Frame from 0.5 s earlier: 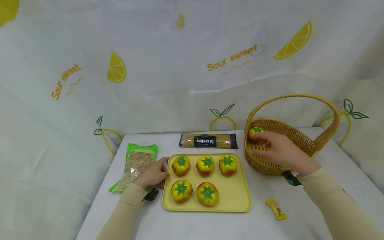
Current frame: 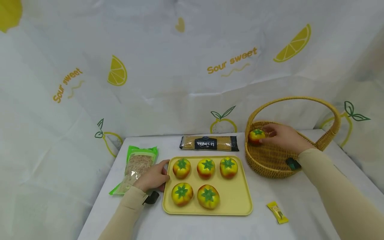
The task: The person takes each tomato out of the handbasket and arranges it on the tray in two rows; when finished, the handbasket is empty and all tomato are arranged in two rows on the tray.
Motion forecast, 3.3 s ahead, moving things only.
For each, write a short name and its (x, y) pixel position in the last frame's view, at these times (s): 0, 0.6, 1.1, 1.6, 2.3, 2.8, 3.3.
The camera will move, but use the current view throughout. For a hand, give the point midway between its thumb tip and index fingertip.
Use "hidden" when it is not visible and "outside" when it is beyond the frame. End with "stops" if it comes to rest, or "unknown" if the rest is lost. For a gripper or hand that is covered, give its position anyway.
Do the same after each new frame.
yellow-red tomato with green top: (257, 137) (257, 136) (259, 137) (261, 142) (246, 166) (237, 188) (236, 192)
right hand: (266, 135) (260, 134) (261, 135) (264, 141) (249, 165) (240, 188) (238, 195)

